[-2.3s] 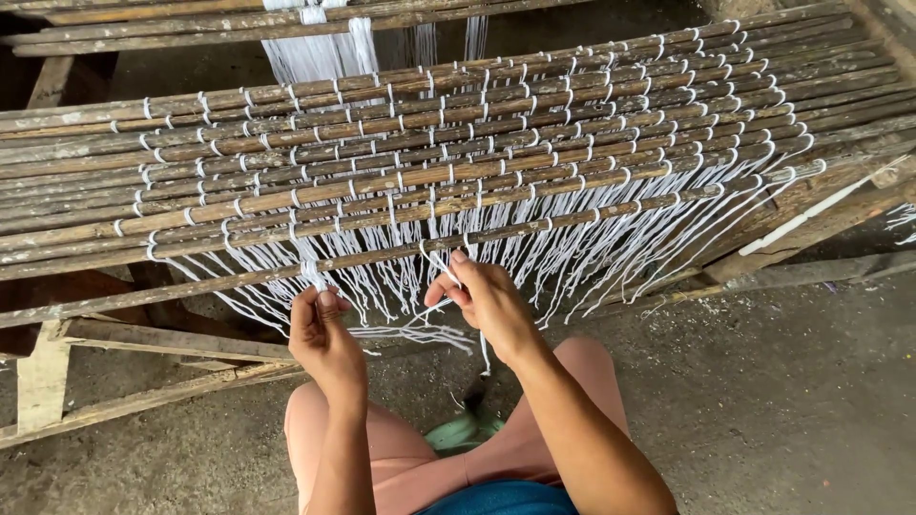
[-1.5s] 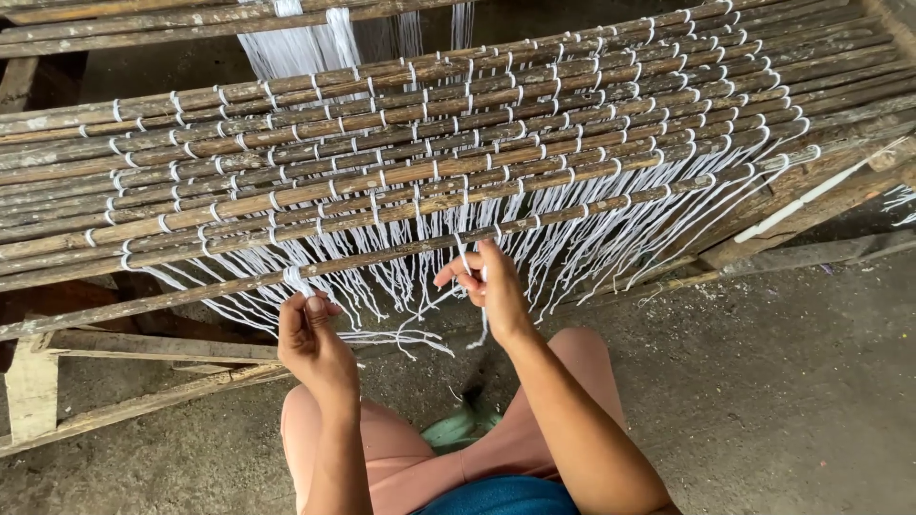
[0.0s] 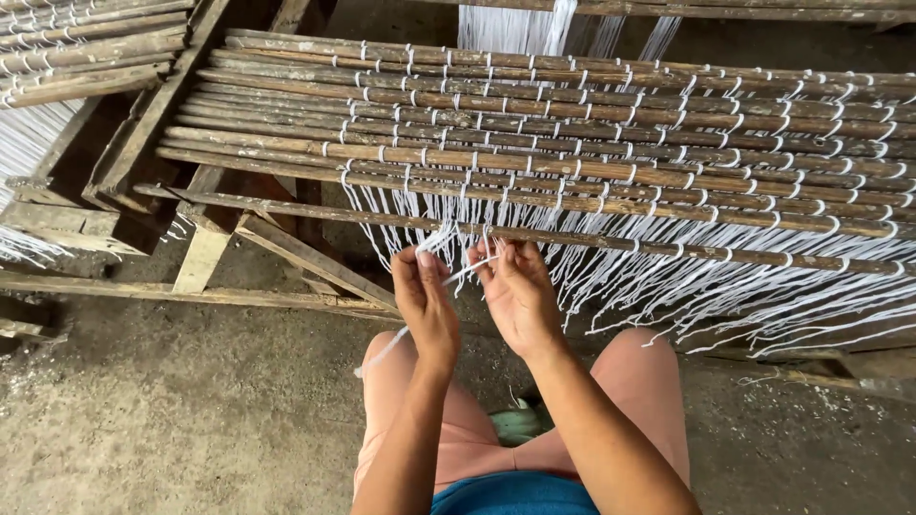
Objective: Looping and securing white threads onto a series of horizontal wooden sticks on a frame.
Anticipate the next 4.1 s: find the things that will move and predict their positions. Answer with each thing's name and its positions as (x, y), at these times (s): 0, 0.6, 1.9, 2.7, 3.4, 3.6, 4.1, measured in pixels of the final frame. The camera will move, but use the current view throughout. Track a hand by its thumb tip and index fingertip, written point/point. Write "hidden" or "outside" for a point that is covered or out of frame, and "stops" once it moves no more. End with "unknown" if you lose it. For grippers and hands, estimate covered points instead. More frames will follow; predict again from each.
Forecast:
small bunch of white threads: (435, 246) (448, 258) (429, 241) (423, 238) (400, 230) stops
left hand: (421, 257)/(435, 255) (455, 280)/(451, 274) (429, 252)/(443, 260) (413, 251)/(427, 254) (382, 233)/(396, 241) (391, 240)/(403, 242) (395, 248)/(408, 244)
right hand: (503, 248)/(498, 245) (465, 256)/(463, 246) (556, 238)/(516, 252) (457, 317)/(454, 327) (455, 243)/(453, 236) (460, 249)/(450, 250) (447, 294)/(440, 312)

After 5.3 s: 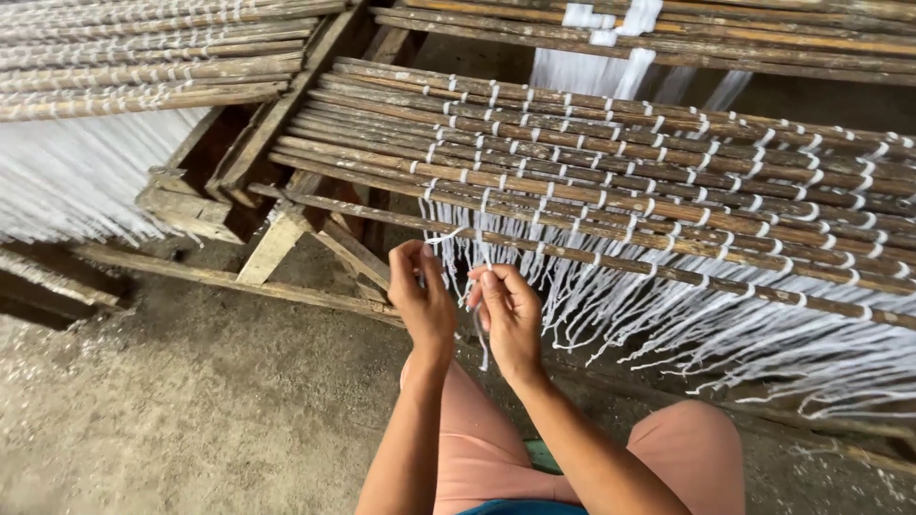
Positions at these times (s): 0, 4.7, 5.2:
long wooden stick with a thread bundle: (701, 61) (728, 78) hidden
thick bundle of white threads: (633, 74) (643, 79) outside
right hand: (486, 277)/(468, 278) (742, 76)/(753, 63) outside

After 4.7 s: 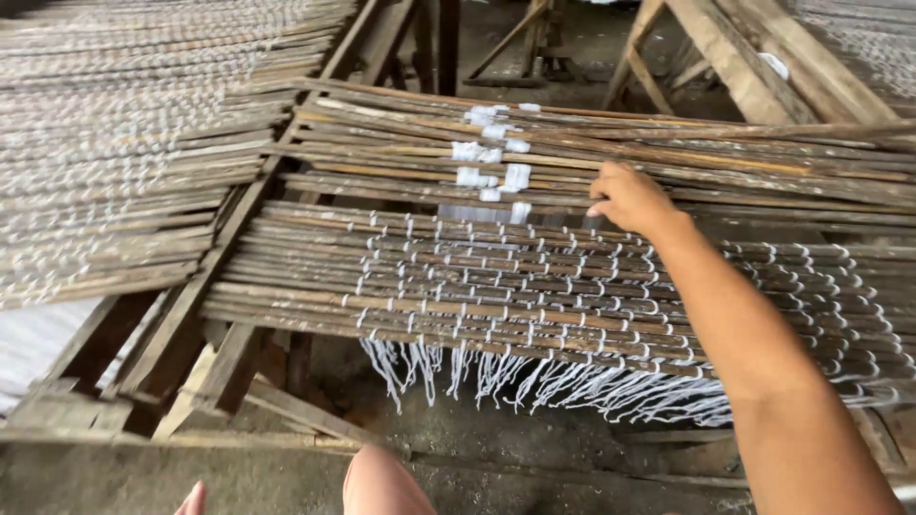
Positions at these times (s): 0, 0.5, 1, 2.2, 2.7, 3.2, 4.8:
long wooden stick with a thread bundle: (580, 212) hidden hidden (588, 440) (570, 450) stops
thick bundle of white threads: (520, 216) (513, 99) hidden (506, 443) (506, 462) (503, 456) hidden
right hand: (588, 211)/(594, 202) (794, 93)/(798, 78) unknown

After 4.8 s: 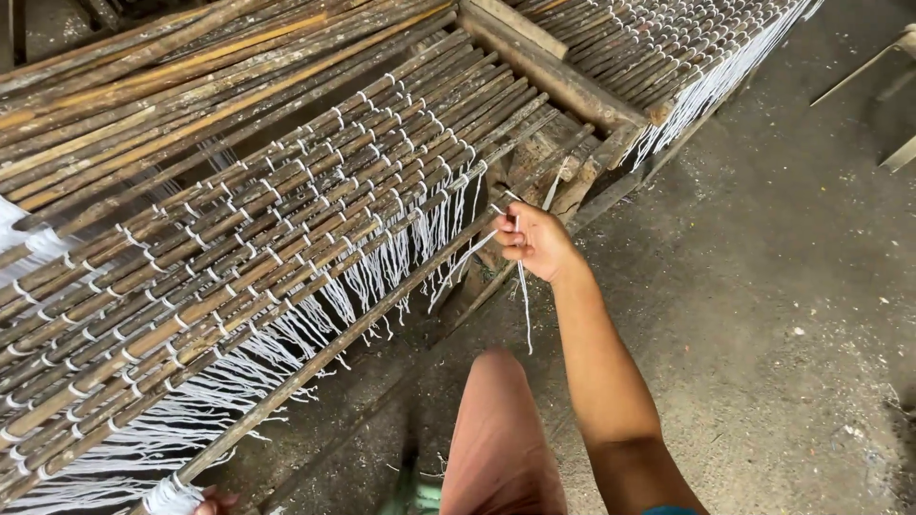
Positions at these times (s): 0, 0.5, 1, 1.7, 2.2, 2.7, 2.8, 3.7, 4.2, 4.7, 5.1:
thick bundle of white threads: hidden outside (214, 497) (206, 498) outside outside outside (210, 501) (221, 501) (218, 501) (235, 493)
right hand: (511, 207)/(509, 220) (498, 236)/(478, 256) (274, 469)/(269, 468) (222, 476)/(224, 471) (390, 319)/(378, 316) (468, 246)/(448, 256) (470, 255)/(453, 276) (241, 472)/(232, 471) (270, 483)/(253, 455) (279, 433)/(272, 427) (297, 410)/(292, 401)

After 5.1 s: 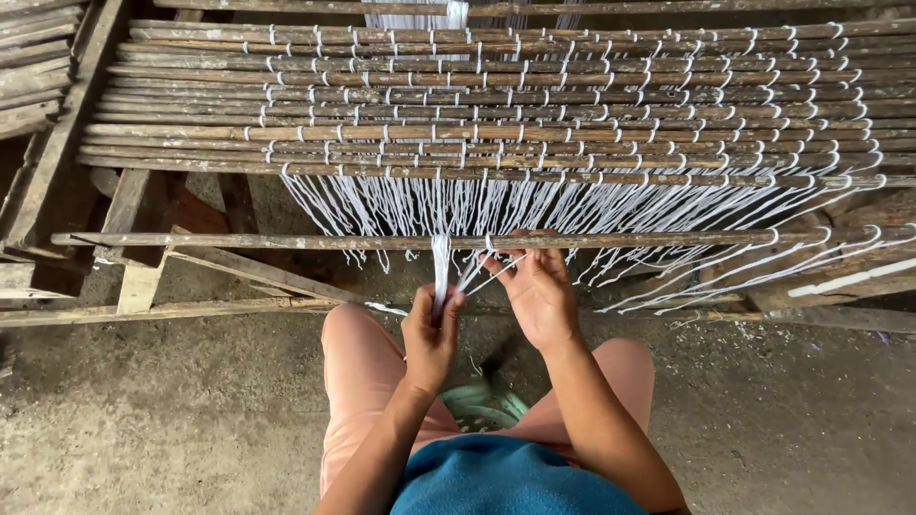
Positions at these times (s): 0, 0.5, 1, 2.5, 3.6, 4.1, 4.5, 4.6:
left hand: (457, 300)/(452, 296) (452, 300)/(456, 309) (444, 307)/(460, 315) (439, 309)/(442, 320) (485, 324)/(473, 306) (739, 366)/(698, 329) (504, 247)/(506, 256) (461, 338)/(460, 343)
right hand: (531, 251)/(531, 242) (484, 285)/(486, 269) (484, 300)/(479, 303) (493, 387)/(487, 390) (486, 288)/(480, 289) (511, 286)/(506, 292) (509, 266)/(504, 249) (503, 270)/(494, 235)

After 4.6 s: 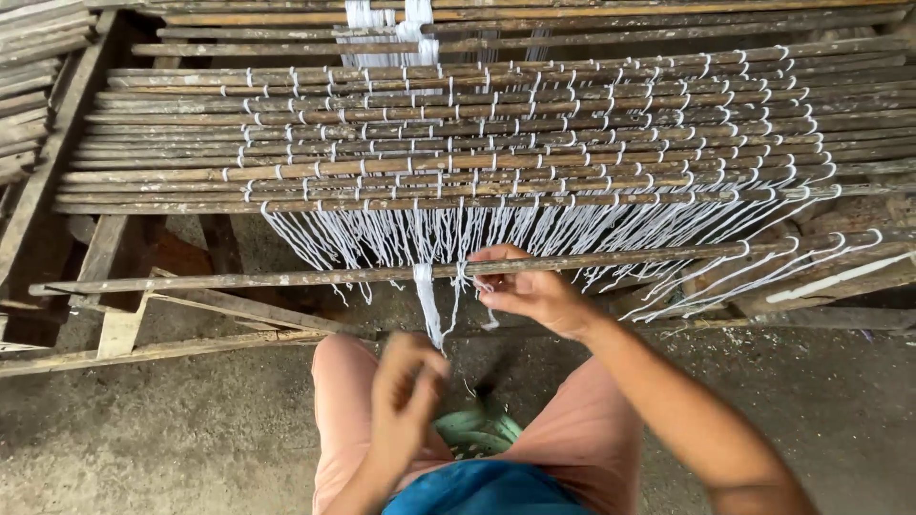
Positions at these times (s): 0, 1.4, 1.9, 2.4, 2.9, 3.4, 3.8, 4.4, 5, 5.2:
thick bundle of white threads: (426, 300) (421, 290) (424, 289) (409, 282) (412, 289) (405, 288) (422, 300) (416, 301) (419, 298) (403, 294)
left hand: (449, 378)/(449, 382) (423, 306)/(428, 298) (425, 302)/(433, 301) (398, 293)/(406, 291) (410, 305)/(421, 306) (409, 301)/(417, 300) (457, 333)/(453, 331) (439, 329)/(434, 330) (447, 321)/(440, 322) (423, 305)/(416, 313)
right hand: (488, 303)/(477, 268) (547, 316)/(541, 318) (442, 293)/(438, 292) (460, 274)/(459, 282) (482, 282)/(472, 284) (522, 276)/(514, 275) (463, 320)/(454, 314) (475, 340)/(468, 339) (464, 288)/(468, 269) (499, 276)/(488, 264)

